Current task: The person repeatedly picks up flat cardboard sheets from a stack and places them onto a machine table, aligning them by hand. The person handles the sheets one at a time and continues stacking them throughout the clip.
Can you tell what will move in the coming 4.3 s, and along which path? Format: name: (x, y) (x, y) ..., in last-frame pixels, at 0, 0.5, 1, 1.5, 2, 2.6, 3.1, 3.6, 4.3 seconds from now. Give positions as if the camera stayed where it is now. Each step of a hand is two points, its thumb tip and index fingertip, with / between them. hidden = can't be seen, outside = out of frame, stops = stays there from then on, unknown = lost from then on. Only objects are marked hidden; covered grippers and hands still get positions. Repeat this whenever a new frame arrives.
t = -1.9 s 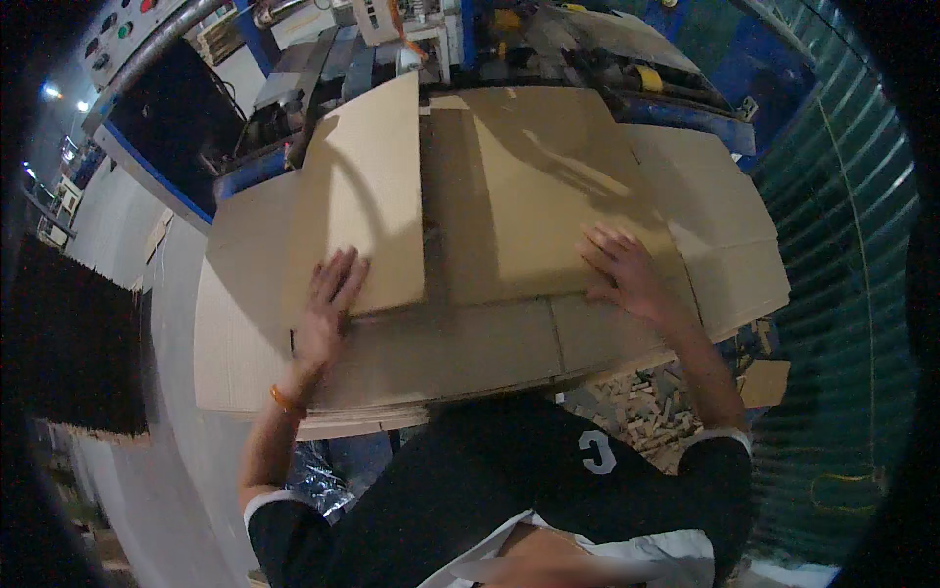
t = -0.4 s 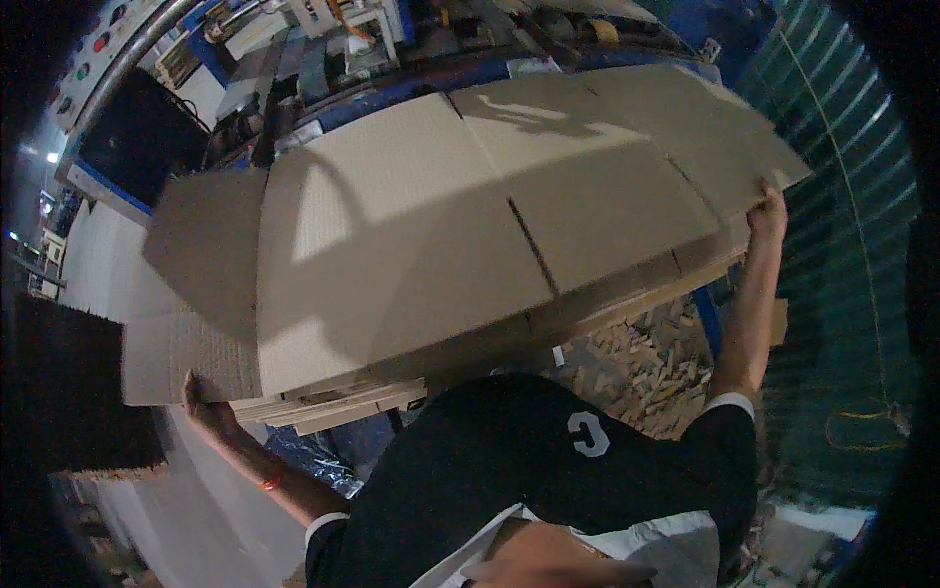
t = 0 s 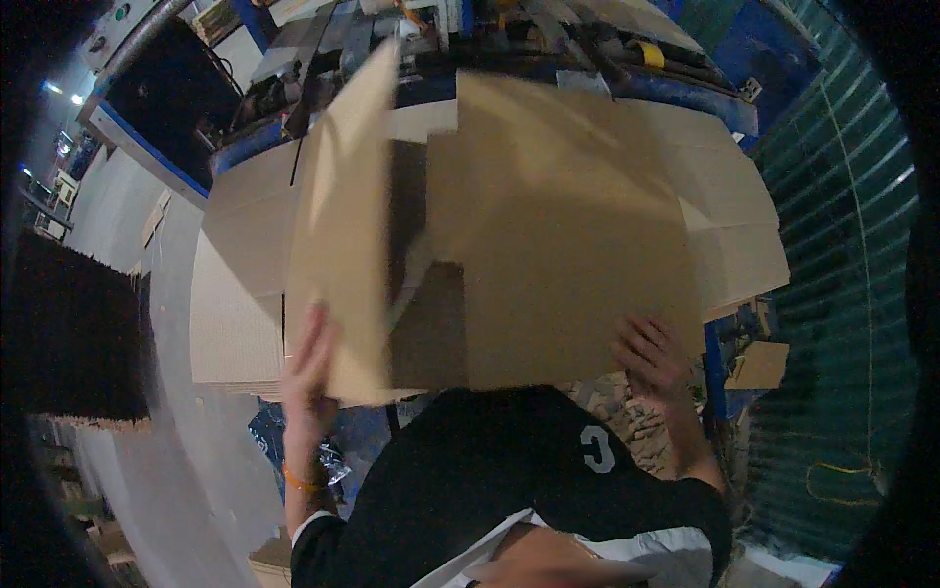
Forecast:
brown slotted cardboard sheet: (492, 250) (477, 182) (476, 75) hidden hidden hidden hidden hidden hidden
brown slotted cardboard sheet: (242, 279) (242, 279) (242, 279) (520, 214) (488, 214) (482, 243) (477, 193) (466, 99) hidden
brown slotted cardboard sheet: hidden hidden hidden hidden (474, 340) (474, 340) (474, 340) (474, 340) (504, 211)
left hand: (327, 369)/(332, 334) (352, 294)/(374, 255) (343, 165)/(325, 119) (206, 349)/(201, 359) (125, 348)/(108, 352) (311, 369)/(305, 335) (355, 323)/(374, 284) (353, 162)/(350, 122) (195, 341)/(178, 359)
right hand: (627, 361)/(616, 345) (598, 279)/(588, 231) (558, 151)/(563, 113) (724, 261)/(751, 263) (773, 244)/(784, 254) (610, 364)/(607, 338) (610, 283)/(595, 249) (584, 151)/(585, 120) (737, 261)/(754, 263)

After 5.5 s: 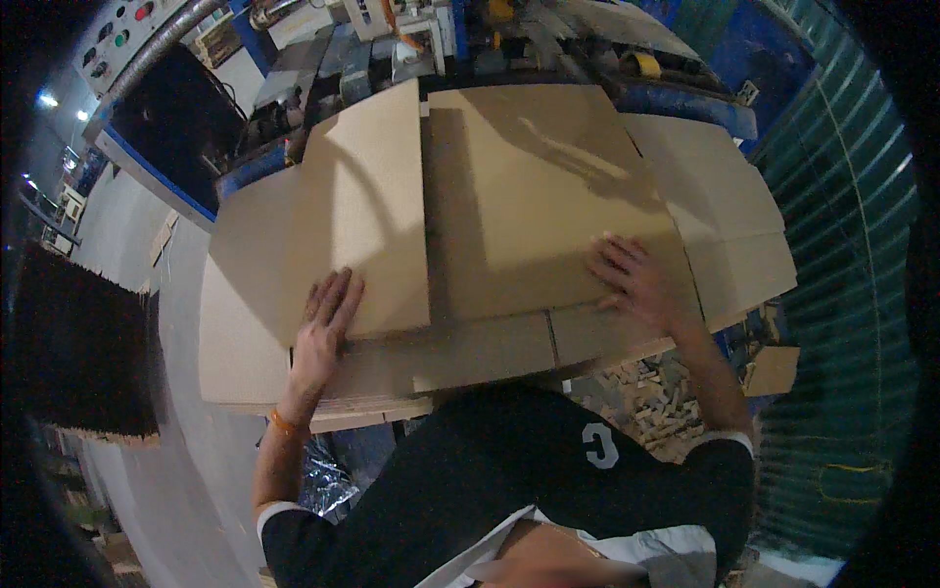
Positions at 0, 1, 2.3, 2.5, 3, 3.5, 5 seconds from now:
brown slotted cardboard sheet: (482, 210) (444, 72) hidden hidden hidden hidden hidden
brown slotted cardboard sheet: (485, 348) (485, 348) (477, 228) (469, 213) (493, 262) (480, 196) hidden
brown slotted cardboard sheet: hidden hidden (473, 349) (473, 349) (473, 349) (473, 349) (500, 248)
left hand: (345, 324)/(357, 280) (265, 268)/(229, 257) (158, 321)/(158, 304) (139, 293)/(146, 282) (358, 385)/(362, 352) (336, 302)/(356, 263) (201, 366)/(205, 355)
right hand: (600, 305)/(589, 263) (680, 223)/(687, 199) (790, 246)/(794, 240) (791, 229)/(800, 227) (619, 373)/(603, 355) (595, 292)/(587, 238) (805, 237)/(807, 226)

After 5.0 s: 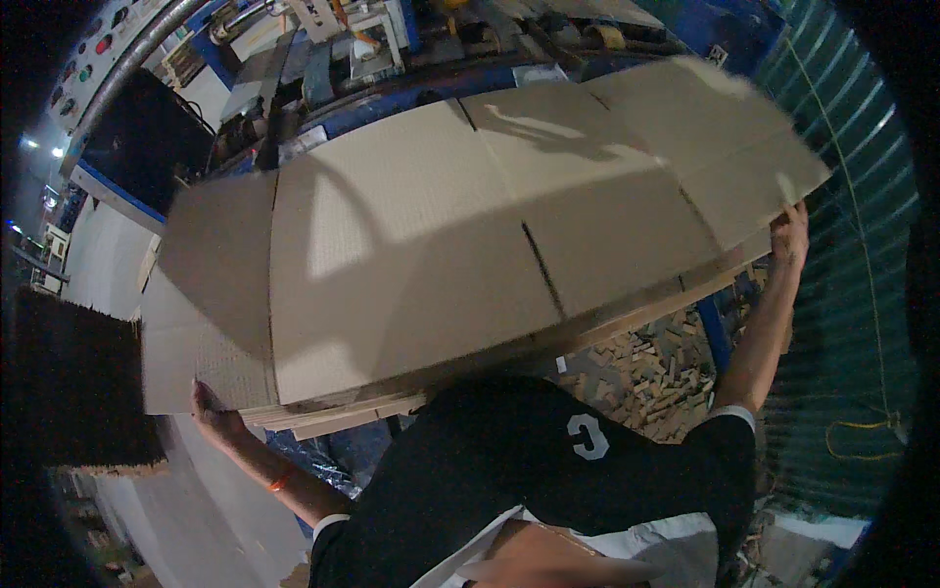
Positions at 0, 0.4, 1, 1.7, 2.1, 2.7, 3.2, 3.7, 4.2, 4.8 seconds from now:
brown slotted cardboard sheet: (463, 232) (463, 248) (456, 211) (494, 206) (493, 201) (454, 209) (421, 168) (393, 85) hidden hidden
brown slotted cardboard sheet: hidden (494, 352) (494, 352) (494, 352) (494, 352) (494, 352) (494, 352) (494, 352) (447, 232) (440, 221)
left hand: (193, 384)/(196, 372) (344, 380)/(347, 347) (350, 346)/(367, 308) (384, 263)/(385, 263) (418, 223)/(413, 233) (346, 348)/(353, 299) (349, 296)/(360, 245) (330, 202)/(297, 163) (247, 377)/(219, 403) (176, 361)/(167, 351)
right hand: (788, 196)/(789, 185) (595, 352)/(582, 343) (577, 296)/(563, 244) (598, 123)/(595, 133) (587, 121)/(578, 134) (624, 292)/(621, 224) (602, 248)/(594, 186) (582, 159)/(582, 129) (715, 253)/(738, 239) (777, 214)/(776, 206)

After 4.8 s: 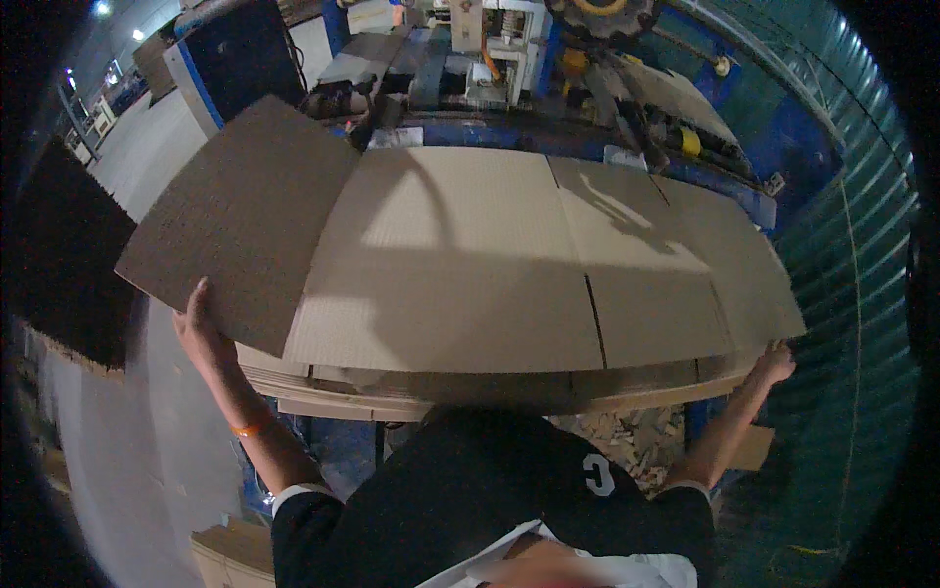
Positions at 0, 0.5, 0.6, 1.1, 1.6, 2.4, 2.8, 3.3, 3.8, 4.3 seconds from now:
brown slotted cardboard sheet: (507, 257) (503, 278) (511, 284) (508, 248) (514, 134) hidden hidden hidden hidden hidden
brown slotted cardboard sheet: (499, 387) (499, 387) (499, 387) (499, 387) (499, 387) (493, 263) (485, 261) (512, 273) (513, 207) (493, 109)
left hand: (201, 283)/(193, 270) (278, 344)/(280, 326) (339, 360)/(344, 326) (395, 338)/(422, 300) (423, 181)/(417, 136) (237, 327)/(203, 341) (219, 332)/(219, 322) (379, 367)/(400, 335) (369, 284)/(396, 249) (356, 215)/(333, 176)
right hand: (787, 337)/(788, 330) (713, 384)/(737, 364) (625, 408)/(621, 394) (600, 358)/(594, 329) (590, 223)/(597, 198) (766, 334)/(770, 330) (812, 309)/(815, 304) (603, 398)/(595, 383) (594, 318)/(593, 273) (648, 261)/(659, 236)

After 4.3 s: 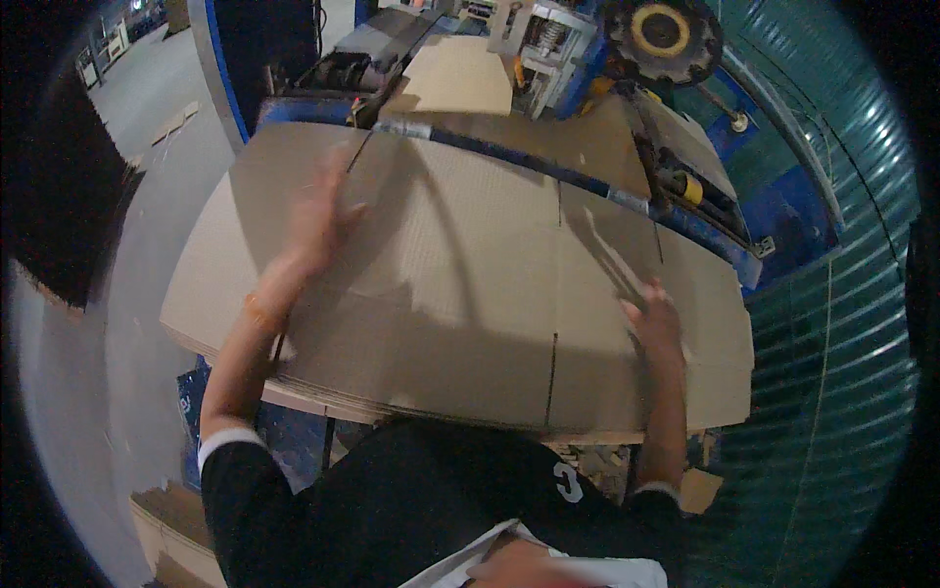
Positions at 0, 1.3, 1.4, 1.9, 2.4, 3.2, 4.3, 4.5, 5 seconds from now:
brown slotted cardboard sheet: (485, 287) (498, 300) (496, 294) (512, 219) (533, 137) hidden hidden hidden hidden
brown slotted cardboard sheet: hidden (254, 248) (254, 248) (254, 248) (254, 248) (504, 289) (507, 293) (511, 266) (534, 175)
left hand: (346, 201)/(330, 155) (306, 363)/(319, 326) (358, 371)/(393, 344) (382, 268)/(418, 238) (408, 179)/(406, 129) (138, 294)/(113, 281) (370, 369)/(402, 338) (374, 344)/(412, 312) (416, 193)/(447, 159)
right hand: (632, 304)/(647, 281) (601, 444)/(610, 433) (579, 436)/(577, 418) (582, 341)/(592, 297) (589, 259)/(594, 239) (702, 384)/(714, 382) (567, 418)/(566, 397) (567, 381)/(571, 344) (568, 256)/(581, 223)

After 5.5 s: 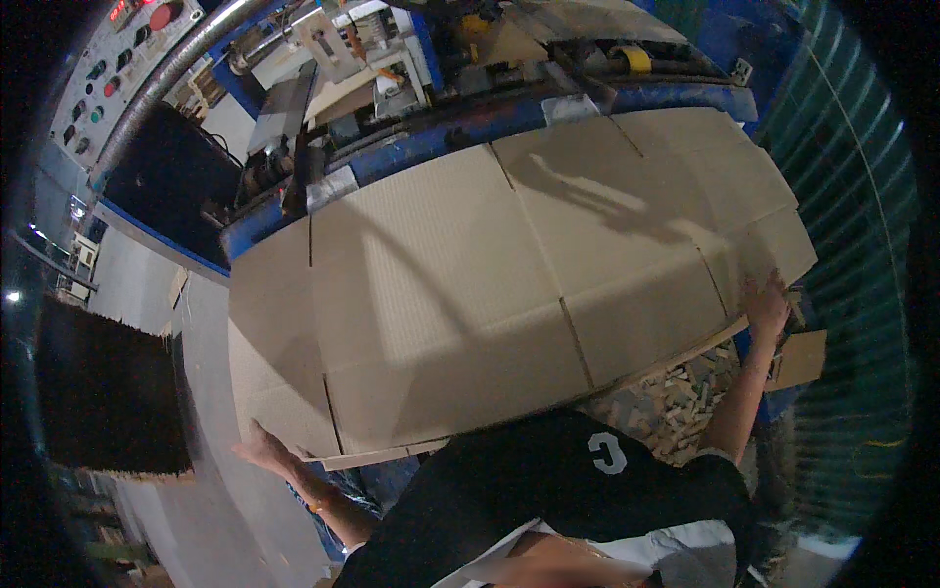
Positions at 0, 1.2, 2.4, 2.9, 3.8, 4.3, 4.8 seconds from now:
brown slotted cardboard sheet: (492, 279) (489, 304) (470, 86) hidden hidden hidden hidden
brown slotted cardboard sheet: hidden (268, 335) (268, 335) (518, 280) (495, 293) (473, 210) (454, 93)
left hand: (251, 410)/(233, 429) (312, 428)/(290, 405) (231, 352)/(207, 341) (217, 423)/(193, 423) (382, 422)/(391, 389) (367, 329)/(372, 290) (293, 307)/(271, 280)
right hand: (747, 273)/(764, 263) (647, 385)/(639, 366) (723, 236)/(748, 225) (757, 251)/(781, 255) (662, 367)/(653, 354) (602, 282)/(587, 244) (725, 185)/(735, 181)

